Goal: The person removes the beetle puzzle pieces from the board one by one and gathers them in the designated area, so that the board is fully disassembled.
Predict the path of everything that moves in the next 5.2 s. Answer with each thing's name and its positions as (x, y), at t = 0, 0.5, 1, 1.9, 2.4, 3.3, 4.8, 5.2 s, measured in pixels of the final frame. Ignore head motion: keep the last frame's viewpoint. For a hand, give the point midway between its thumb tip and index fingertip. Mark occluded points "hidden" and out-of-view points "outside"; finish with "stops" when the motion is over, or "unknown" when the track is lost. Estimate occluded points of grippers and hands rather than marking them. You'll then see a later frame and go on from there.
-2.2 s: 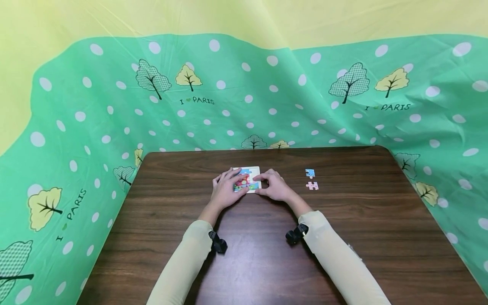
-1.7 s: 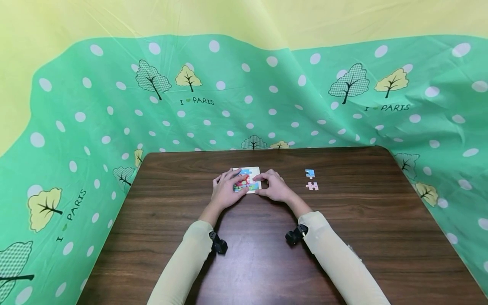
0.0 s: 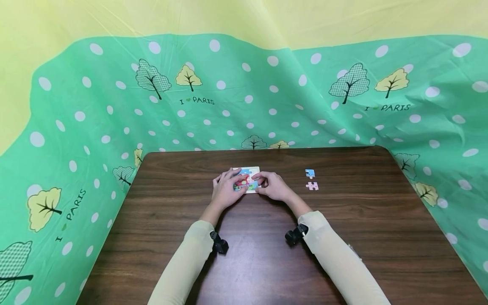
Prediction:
blue and green corner puzzle piece: (254, 185) (254, 185) (255, 184) (265, 182) (274, 180) (298, 179) (317, 197) (317, 198)
right hand: (261, 186) (262, 185) (262, 184) (274, 182) (283, 180) (307, 180) (326, 199) (326, 199)

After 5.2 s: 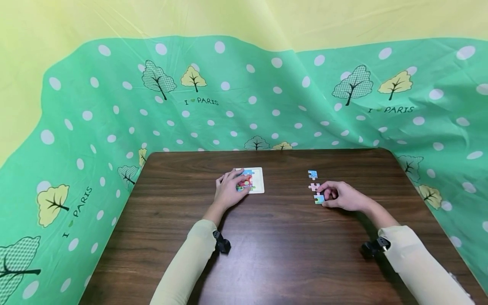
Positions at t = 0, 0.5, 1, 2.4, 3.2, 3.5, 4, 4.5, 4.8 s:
right hand: (329, 200) (329, 200) (329, 198) (300, 183) (281, 178) (274, 178) (267, 178) (262, 180) (261, 179)

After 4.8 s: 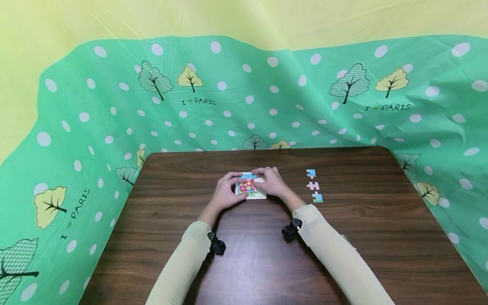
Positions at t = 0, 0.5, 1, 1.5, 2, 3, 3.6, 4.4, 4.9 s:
blue edge puzzle piece: (249, 176) (249, 176) (250, 175) (249, 176) (250, 175) (251, 174) (255, 170) (265, 166) (272, 163)
right hand: (260, 179) (260, 179) (260, 179) (259, 178) (260, 178) (260, 175) (263, 172) (273, 168) (282, 165)

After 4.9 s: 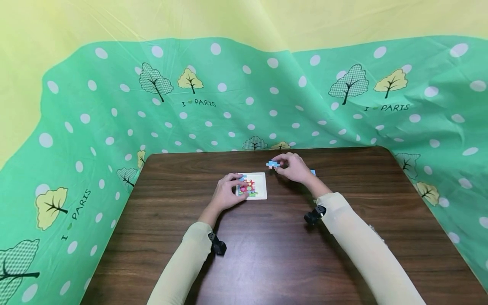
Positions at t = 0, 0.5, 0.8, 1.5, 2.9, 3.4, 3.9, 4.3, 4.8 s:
blue edge puzzle piece: (272, 164) (281, 160) (286, 158) (293, 161) (296, 170) stops
right hand: (282, 166) (291, 162) (296, 159) (303, 162) (306, 171) (306, 171) (306, 171) (306, 169) (299, 172)

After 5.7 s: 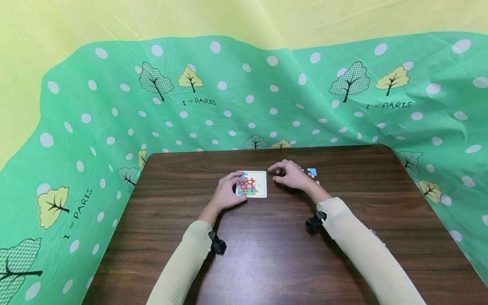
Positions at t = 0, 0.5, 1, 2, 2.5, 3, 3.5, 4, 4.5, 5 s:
right hand: (279, 175) (268, 177) (263, 178) stops

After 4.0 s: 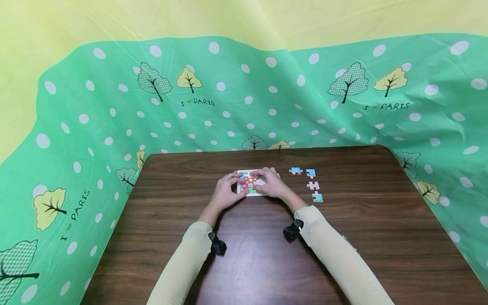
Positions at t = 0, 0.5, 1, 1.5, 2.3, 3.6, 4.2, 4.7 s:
red and yellow center puzzle piece: (250, 180) (251, 180) (251, 179) (253, 178) (259, 175) (276, 169) (286, 169) (294, 171)
right hand: (259, 181) (260, 180) (259, 180) (260, 177) (265, 175) (284, 168) (294, 168) (302, 170)

